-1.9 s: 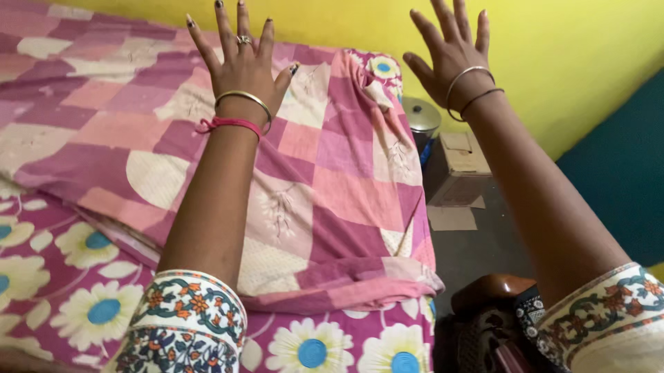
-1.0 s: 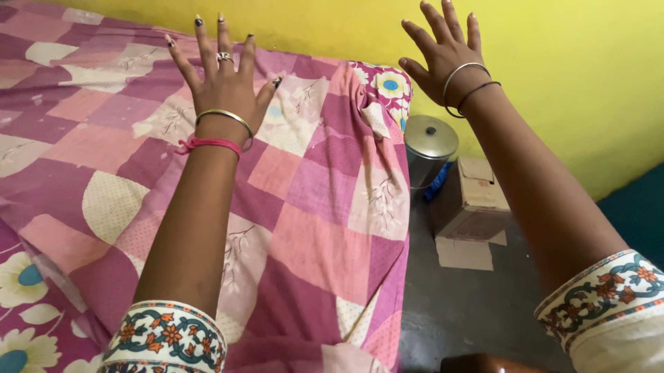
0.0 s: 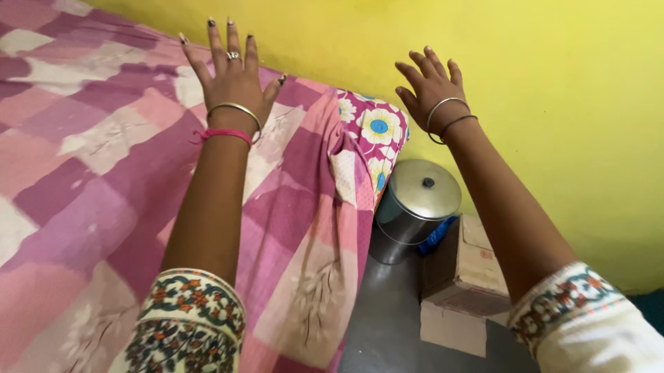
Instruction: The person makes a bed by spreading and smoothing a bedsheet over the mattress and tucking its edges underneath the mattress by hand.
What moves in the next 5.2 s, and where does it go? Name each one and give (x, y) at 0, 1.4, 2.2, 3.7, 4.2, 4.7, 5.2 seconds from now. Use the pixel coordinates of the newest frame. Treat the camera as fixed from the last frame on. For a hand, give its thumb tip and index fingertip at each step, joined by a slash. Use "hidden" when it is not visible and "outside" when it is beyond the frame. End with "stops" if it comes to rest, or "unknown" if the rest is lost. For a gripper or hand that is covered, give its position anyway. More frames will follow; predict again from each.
pink and purple checkered bedsheet: (135, 176) (258, 168) (182, 147) outside stops
left hand: (277, 81)/(248, 33) (375, 129)/(374, 117) (322, 128)/(312, 109) (121, 43)/outside (118, 108)/(79, 49) (106, 169)/(68, 111) (18, 173)/outside
right hand: (400, 92)/(400, 66) (457, 170)/(454, 172) (419, 148)/(419, 149) (254, 31)/outside (248, 96)/(260, 42) (248, 138)/(267, 87) (150, 161)/(170, 105)

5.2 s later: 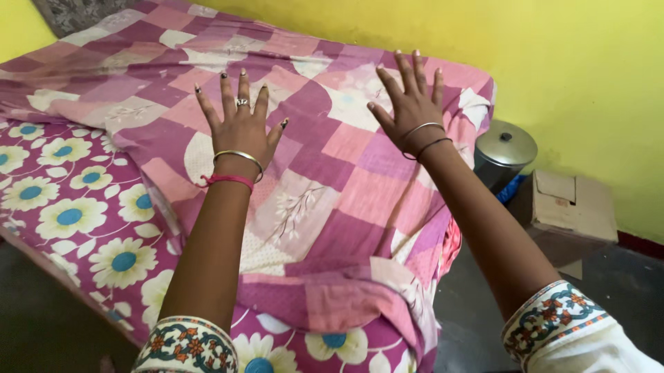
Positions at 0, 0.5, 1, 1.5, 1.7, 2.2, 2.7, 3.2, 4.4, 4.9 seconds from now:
pink and purple checkered bedsheet: (207, 104) (207, 104) (207, 104) (207, 104) (207, 104) (207, 104) (297, 128) (303, 123) (294, 142) (294, 139)
left hand: (280, 124)/(260, 86) (276, 125)/(255, 86) (277, 147)/(258, 108) (296, 151)/(278, 106) (311, 165)/(292, 122) (355, 230)/(345, 193) (387, 298)/(386, 260) (380, 285)/(382, 272) outside (335, 306)/(318, 312)
right hand: (368, 107)/(377, 70) (367, 118)/(378, 82) (370, 156)/(380, 119) (385, 141)/(394, 102) (385, 159)/(393, 120) (392, 241)/(394, 209) (404, 291)/(400, 268) (399, 293)/(398, 283) outside (406, 276)/(442, 259)

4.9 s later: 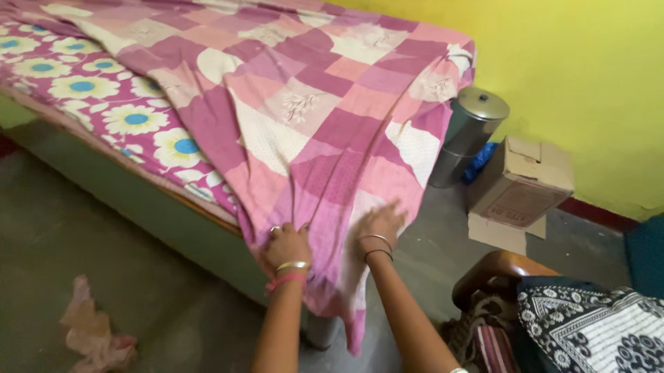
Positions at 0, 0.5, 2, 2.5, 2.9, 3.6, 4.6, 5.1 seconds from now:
pink and purple checkered bedsheet: (285, 78) (275, 72) (91, 14) (91, 14) (129, 52) (174, 95) (230, 120) (284, 102)
left hand: (304, 226)/(289, 234) (300, 231)/(290, 216) (167, 64)/(152, 18) (172, 129)/(175, 103) (201, 185)/(200, 184) (226, 162)/(246, 172) (206, 185)/(192, 193) (159, 188)/(130, 174)
right hand: (368, 212)/(400, 199) (406, 306)/(413, 307) (225, 59)/(250, 20) (214, 136)/(235, 115) (214, 195)/(216, 196) (267, 216)/(268, 219) (343, 271)/(345, 263) (290, 256)/(313, 252)

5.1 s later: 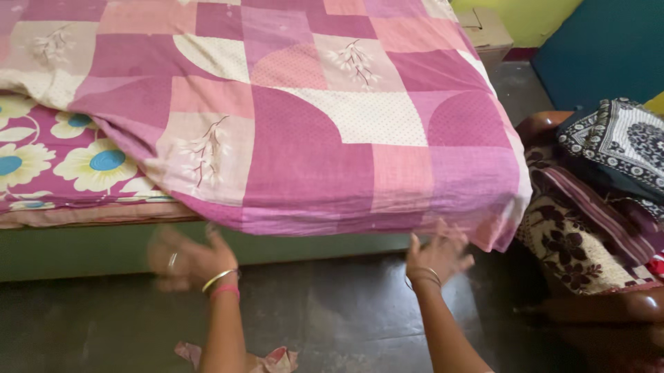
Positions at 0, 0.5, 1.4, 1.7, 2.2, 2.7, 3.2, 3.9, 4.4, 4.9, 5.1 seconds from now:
pink and purple checkered bedsheet: (280, 83) (280, 83) (280, 83) (169, 45) (191, 41) (194, 42) (196, 41) (196, 41) (130, 36) (1, 26) outside
left hand: (218, 228)/(170, 229) (215, 174)/(199, 138) (120, 172)/(105, 163) (129, 166)/(132, 169) (94, 159)/(112, 153) outside outside outside outside outside outside
right hand: (416, 229)/(442, 214) (284, 178)/(292, 144) (142, 209)/(153, 189) (148, 184)/(149, 182) (162, 193)/(161, 185) (151, 204)/(154, 182) (62, 130)/(70, 102) outside outside outside outside

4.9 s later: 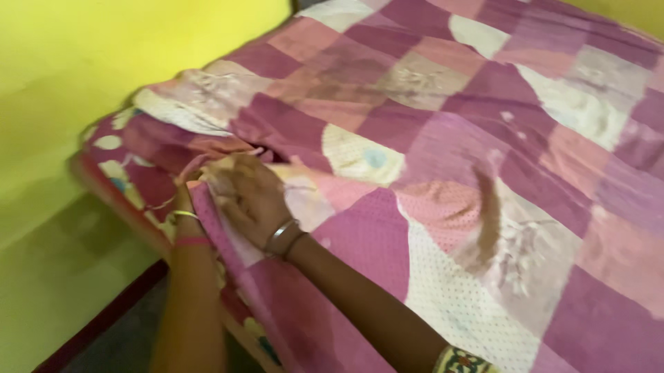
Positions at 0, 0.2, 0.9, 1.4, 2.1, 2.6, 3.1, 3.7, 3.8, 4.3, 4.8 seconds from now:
pink and purple checkered bedsheet: (467, 176) (434, 151) (383, 132) (367, 128) (329, 119) (335, 116) (376, 116) (406, 107) (402, 110) (468, 127) (470, 129)
left hand: (200, 183)/(197, 196) (126, 167)/(106, 183) (167, 142)/(143, 128) (210, 128)/(187, 106) (143, 149)/(141, 123) (140, 169)/(139, 176) (105, 172)/(105, 159) (207, 127)/(205, 134) (231, 112)/(227, 114) (278, 123)/(281, 131) (303, 78)/(303, 71)
right hand: (228, 203)/(229, 173) (255, 182)/(262, 146) (243, 155)/(246, 125) (222, 125)/(219, 94) (215, 131)/(211, 109) (185, 129)/(188, 120) (234, 122)/(233, 107) (288, 109)/(287, 94) (289, 103)/(290, 89) (270, 101)/(278, 101) (322, 77)/(325, 65)

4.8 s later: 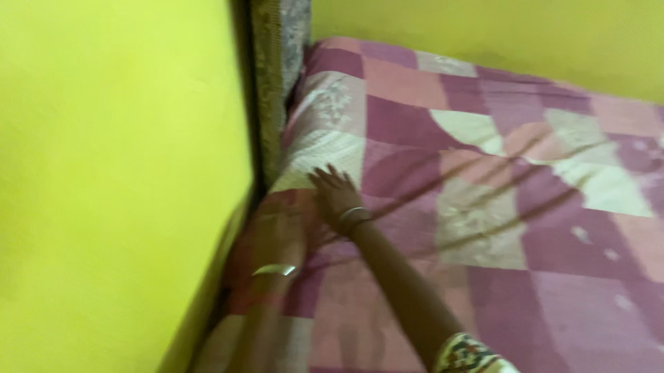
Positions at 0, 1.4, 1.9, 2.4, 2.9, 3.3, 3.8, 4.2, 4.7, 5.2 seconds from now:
pink and purple checkered bedsheet: (498, 218) (506, 231) (567, 258) stops
left hand: (288, 222)/(280, 207) (346, 147)/(332, 129) (387, 160)/(378, 119) (460, 168)/(449, 115) (566, 166)/(566, 94) (618, 132)/(622, 60) (591, 118)/(578, 56) (469, 123)/(458, 83) (416, 153)/(394, 126) (418, 158)/(397, 130)
right hand: (307, 205)/(303, 185) (363, 155)/(358, 137) (472, 149)/(469, 120) (569, 164)/(562, 123) outside outside outside (583, 123)/(575, 90) (427, 157)/(425, 133) (425, 167)/(427, 145)

